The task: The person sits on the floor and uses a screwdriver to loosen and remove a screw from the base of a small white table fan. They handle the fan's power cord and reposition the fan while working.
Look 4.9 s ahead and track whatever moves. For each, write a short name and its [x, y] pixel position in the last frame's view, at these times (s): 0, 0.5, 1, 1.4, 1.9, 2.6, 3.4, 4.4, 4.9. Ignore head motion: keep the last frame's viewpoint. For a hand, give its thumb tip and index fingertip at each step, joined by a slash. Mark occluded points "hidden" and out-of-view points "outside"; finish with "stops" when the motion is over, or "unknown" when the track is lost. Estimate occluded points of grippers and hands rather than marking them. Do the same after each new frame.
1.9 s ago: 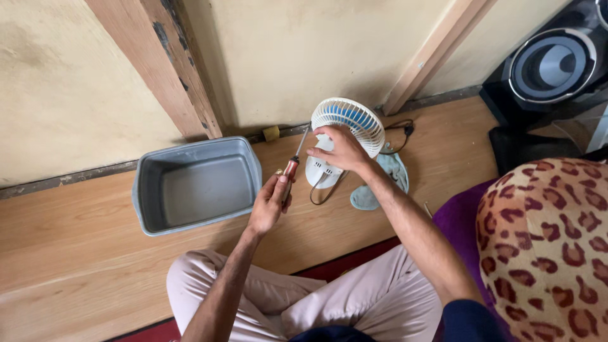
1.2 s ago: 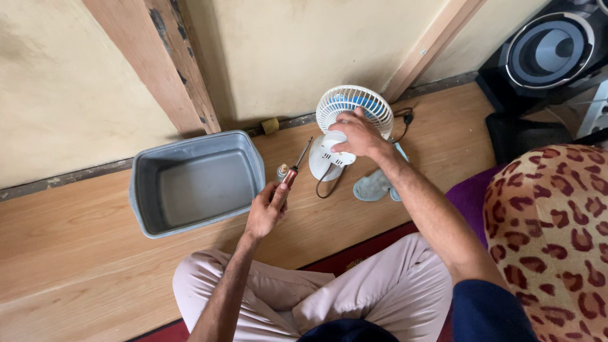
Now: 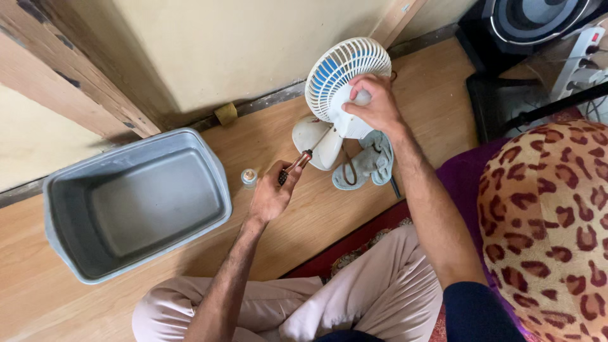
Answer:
small white table fan: [346, 103] [356, 109] [347, 110] [346, 109] [350, 101] [349, 101] [348, 104] [347, 110] [345, 112]
red-handled screwdriver: [304, 159] [311, 164] [320, 159] [318, 157] [322, 151] [328, 147] [329, 148] [326, 154] [327, 158]
left hand: [299, 170]/[293, 170] [308, 174]/[301, 174] [317, 168]/[307, 167] [316, 165]/[304, 163] [321, 161]/[309, 158] [325, 158]/[313, 154] [327, 159]/[315, 154] [326, 158]/[310, 168] [329, 157]/[316, 177]
right hand: [344, 107]/[356, 99] [369, 117]/[374, 106] [359, 123]/[362, 112] [357, 122]/[362, 108] [360, 101]/[373, 80] [358, 104]/[369, 81] [357, 108]/[368, 86] [355, 111]/[365, 92] [354, 115]/[362, 95]

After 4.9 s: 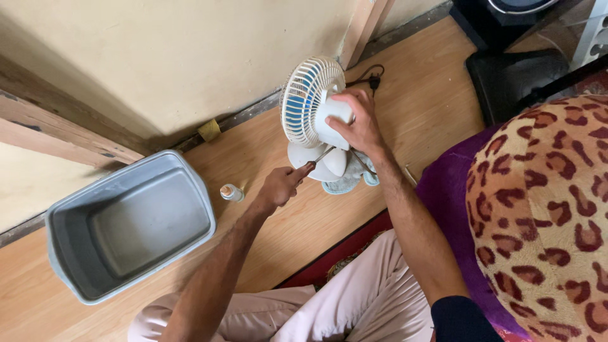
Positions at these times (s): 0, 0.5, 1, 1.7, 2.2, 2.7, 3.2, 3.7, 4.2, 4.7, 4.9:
small white table fan: [319, 119] [319, 124] [323, 124] [328, 124] [332, 124] [331, 122] [324, 121] [312, 122] [307, 123] [315, 121] [318, 119]
left hand: [310, 166]/[300, 186] [308, 181]/[297, 181] [312, 183]/[304, 175] [316, 179]/[303, 174] [320, 170]/[317, 179] [307, 174]/[301, 164] [308, 171]/[296, 172] [307, 178]/[297, 180] [300, 180]/[289, 177] [309, 176]/[297, 178] [311, 167]/[303, 183]
right hand: [329, 120]/[335, 99] [329, 125]/[336, 104] [334, 127]/[342, 106] [340, 125]/[349, 106] [343, 124]/[353, 105] [339, 125]/[350, 105] [330, 127]/[343, 113] [320, 128]/[330, 111] [311, 144]/[323, 112] [321, 134]/[337, 103] [325, 131]/[341, 102]

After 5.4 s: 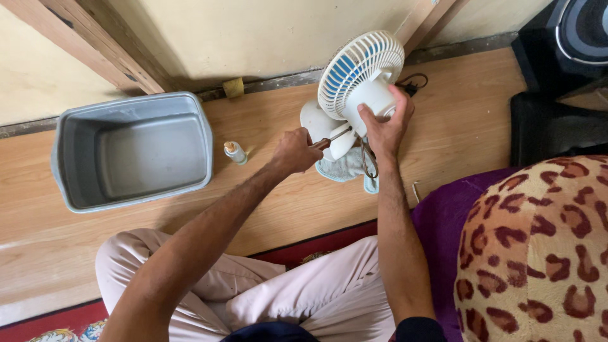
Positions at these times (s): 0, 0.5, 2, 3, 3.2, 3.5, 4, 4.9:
left hand: [318, 154]/[307, 148] [325, 143]/[308, 158] [318, 146]/[314, 137] [327, 140]/[312, 148] [320, 157]/[308, 140] [310, 149]/[308, 139] [323, 142]/[305, 155] [311, 151]/[302, 146]
right hand: [360, 109]/[389, 88] [364, 107]/[394, 87] [351, 112]/[380, 89] [353, 112]/[381, 88] [353, 111]/[382, 88] [352, 110]/[382, 86] stops

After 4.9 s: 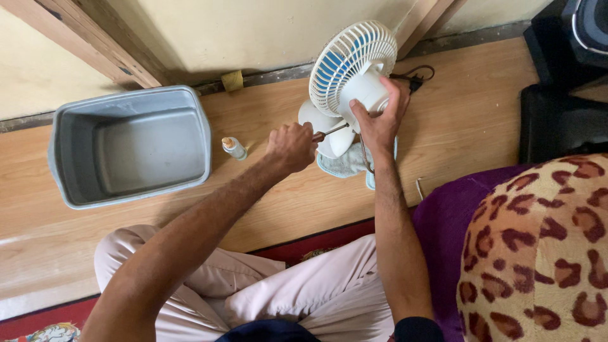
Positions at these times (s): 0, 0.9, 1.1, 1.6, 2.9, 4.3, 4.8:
left hand: [311, 148]/[302, 142] [309, 149]/[313, 121] [307, 148]/[310, 124] [312, 139]/[301, 134] [322, 149]/[302, 148] [311, 151]/[303, 138] [319, 140]/[303, 151]

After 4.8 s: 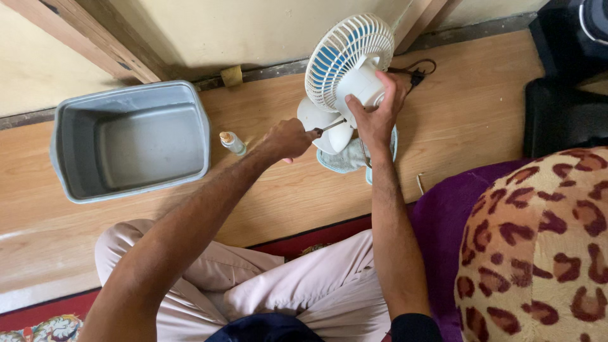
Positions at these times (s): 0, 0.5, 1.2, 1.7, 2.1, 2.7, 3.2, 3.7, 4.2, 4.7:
small white table fan: [348, 85] [351, 85] [362, 84] [368, 81] [367, 81] [359, 80] [355, 80] [357, 79] [351, 80] [349, 80]
red-handled screwdriver: [316, 132] [319, 130] [325, 129] [327, 126] [330, 123] [322, 127] [318, 130] [318, 124] [316, 131] [311, 132]
left hand: [319, 135]/[303, 146] [310, 137]/[304, 128] [331, 130]/[309, 147] [324, 138]/[309, 128] [329, 132]/[318, 124] [326, 123]/[306, 133] [315, 143]/[303, 128] [311, 134]/[302, 124] [320, 142]/[310, 149] [308, 144]/[297, 137]
right hand: [348, 101]/[377, 74] [352, 100]/[381, 73] [367, 96]/[399, 73] [373, 93]/[404, 71] [372, 92]/[405, 71] [361, 95]/[391, 70] [356, 96]/[386, 68] [356, 93]/[387, 67] [350, 96]/[381, 66] [349, 96]/[379, 68]

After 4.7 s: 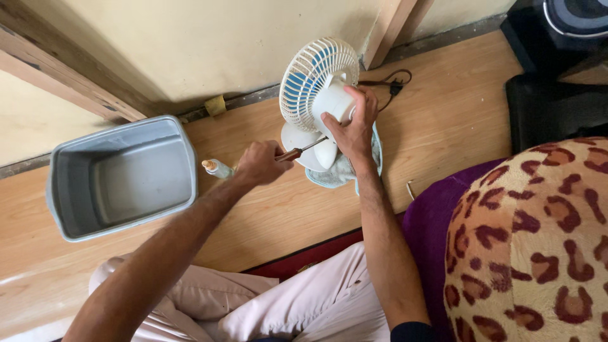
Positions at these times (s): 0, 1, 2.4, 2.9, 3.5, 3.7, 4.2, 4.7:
red-handled screwdriver: [294, 154] [295, 153] [301, 152] [301, 156] [306, 157] [305, 160] [302, 157] [303, 154]
left hand: [291, 165]/[281, 160] [300, 158]/[283, 156] [304, 161]/[289, 162] [302, 165]/[296, 168] [312, 157]/[304, 166] [307, 174]/[296, 162] [305, 167]/[293, 169] [308, 153]/[292, 169]
right hand: [324, 117]/[347, 88] [317, 120]/[340, 89] [331, 117]/[357, 90] stops

